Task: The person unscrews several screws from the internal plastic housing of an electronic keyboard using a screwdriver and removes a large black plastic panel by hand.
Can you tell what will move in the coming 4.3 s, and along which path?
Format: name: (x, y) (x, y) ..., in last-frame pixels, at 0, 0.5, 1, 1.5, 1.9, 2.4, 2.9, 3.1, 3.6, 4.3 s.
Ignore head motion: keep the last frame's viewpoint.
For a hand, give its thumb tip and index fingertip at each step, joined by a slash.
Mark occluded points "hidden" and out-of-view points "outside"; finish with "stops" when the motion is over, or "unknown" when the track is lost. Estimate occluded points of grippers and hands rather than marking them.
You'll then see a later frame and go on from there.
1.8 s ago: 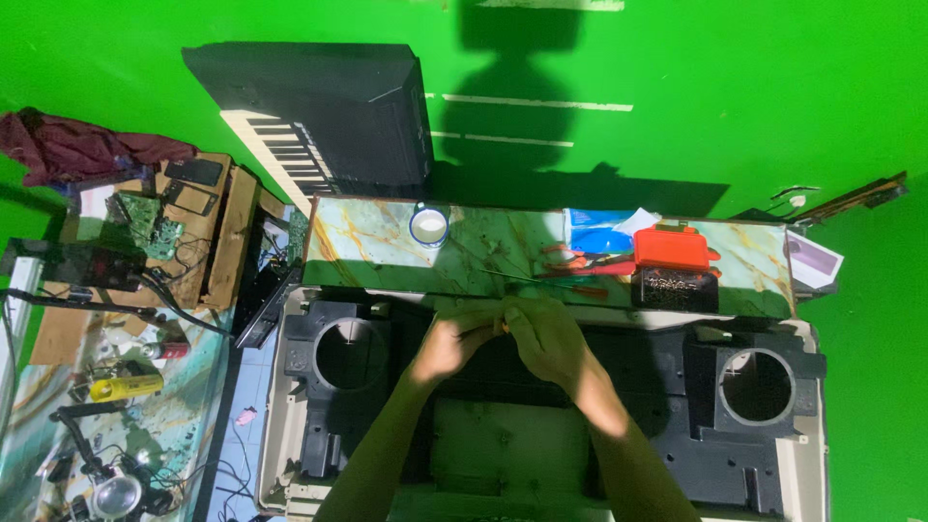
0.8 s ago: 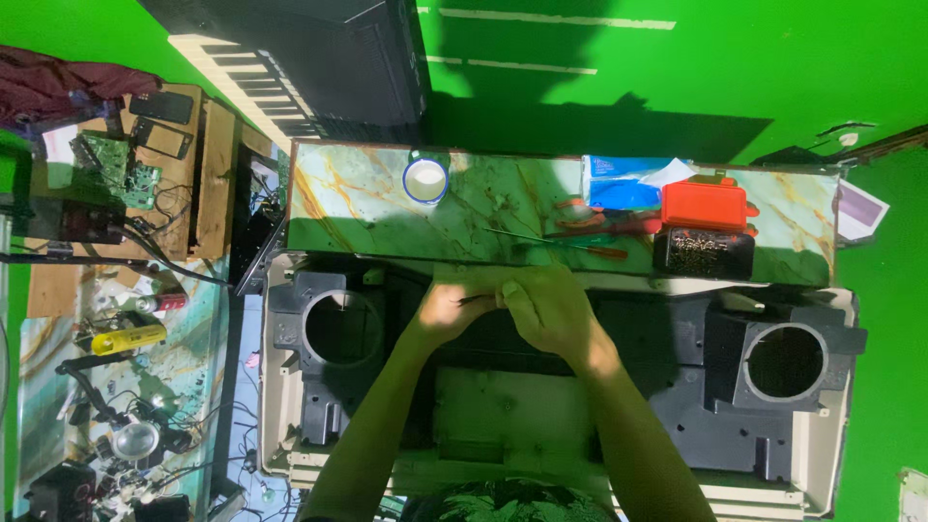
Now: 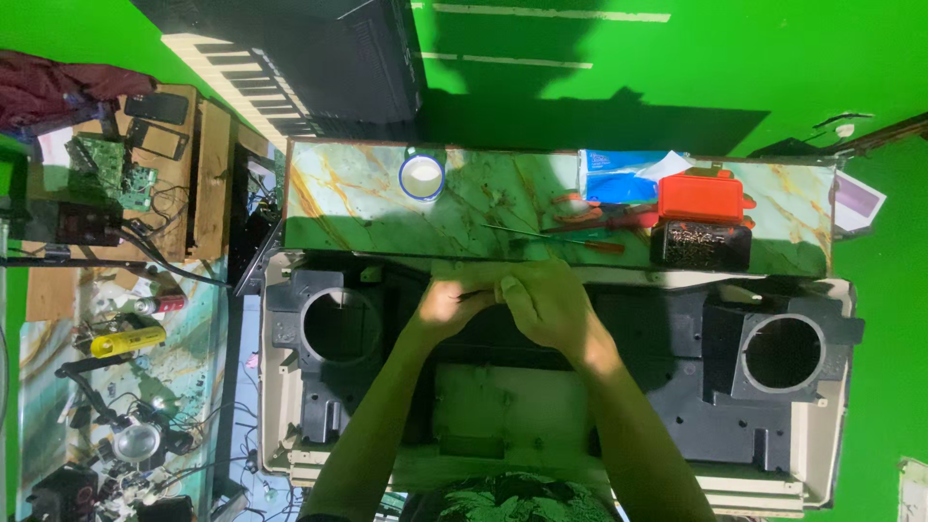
right hand: (509, 281)/(503, 292) (505, 292)/(501, 299) (495, 296)/(507, 290) (491, 289)/(510, 294) (506, 296)/(515, 272) (500, 309)/(502, 294) (500, 307)/(500, 295) (500, 297)/(506, 292) (496, 302)/(502, 292) (492, 301)/(498, 290)

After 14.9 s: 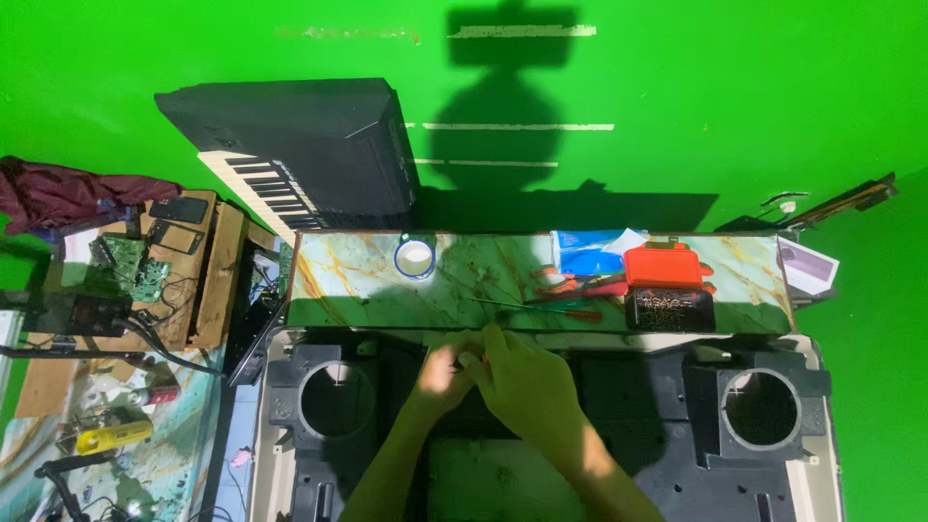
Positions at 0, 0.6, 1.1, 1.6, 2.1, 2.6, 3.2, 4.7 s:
orange and black handled screwdriver: hidden hidden hidden hidden hidden (475, 356) (478, 360) (483, 379)
left hand: (481, 369)/(482, 351) (473, 371)/(479, 351) (480, 357)/(484, 340) (484, 371)/(492, 346) (481, 351)/(485, 341) (479, 368)/(485, 348) (476, 375)/(479, 349) (477, 385)/(480, 370)
right hand: (468, 360)/(487, 348) (477, 357)/(486, 338) (472, 362)/(490, 353) (483, 359)/(495, 346) (475, 354)/(489, 348) (472, 366)/(482, 346) (472, 371)/(481, 347) (535, 428)/(540, 387)

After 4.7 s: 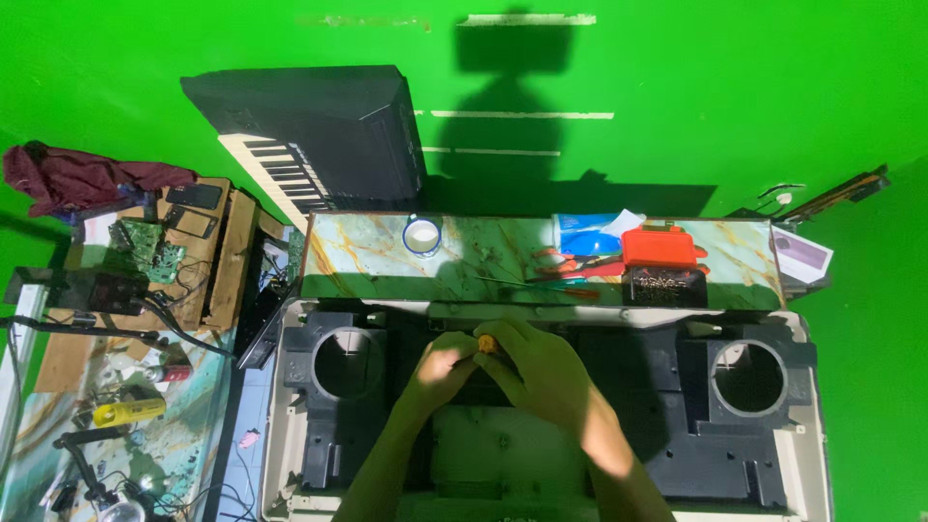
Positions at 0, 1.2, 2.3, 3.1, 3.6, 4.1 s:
orange and black handled screwdriver: (486, 345) (493, 364) stops
left hand: (479, 360)/(483, 347) (497, 389)/(501, 373) (499, 420)/(494, 400) (501, 438)/(496, 404) (505, 437)/(495, 407) (500, 441)/(500, 418)
right hand: (534, 393)/(540, 354) (509, 418)/(509, 398) (491, 423)/(489, 417) (488, 422)/(480, 411) (495, 432)/(484, 412) (489, 458)/(496, 439)

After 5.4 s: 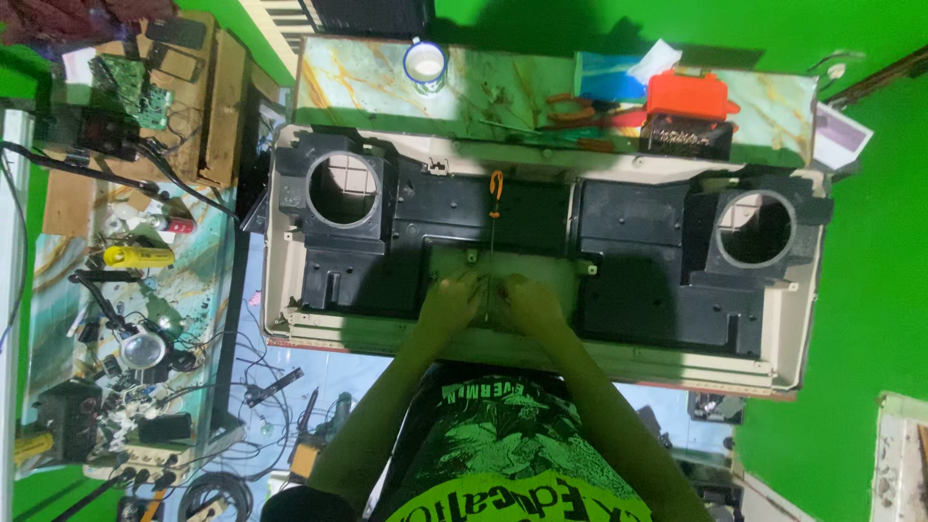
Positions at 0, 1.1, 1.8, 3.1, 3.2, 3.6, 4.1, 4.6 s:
left hand: (487, 284)/(486, 269) (597, 192)/(605, 159) (627, 151)/(625, 128) (611, 168)/(616, 137) (608, 173)/(611, 143) (551, 203)/(551, 174) (494, 243)/(494, 217) (488, 288)/(490, 262)
right hand: (489, 289)/(498, 280) (622, 195)/(631, 186) (654, 157)/(656, 152) (646, 163)/(651, 150) (638, 168)/(642, 152) (575, 199)/(581, 184) (518, 236)/(521, 218) (498, 285)/(500, 271)

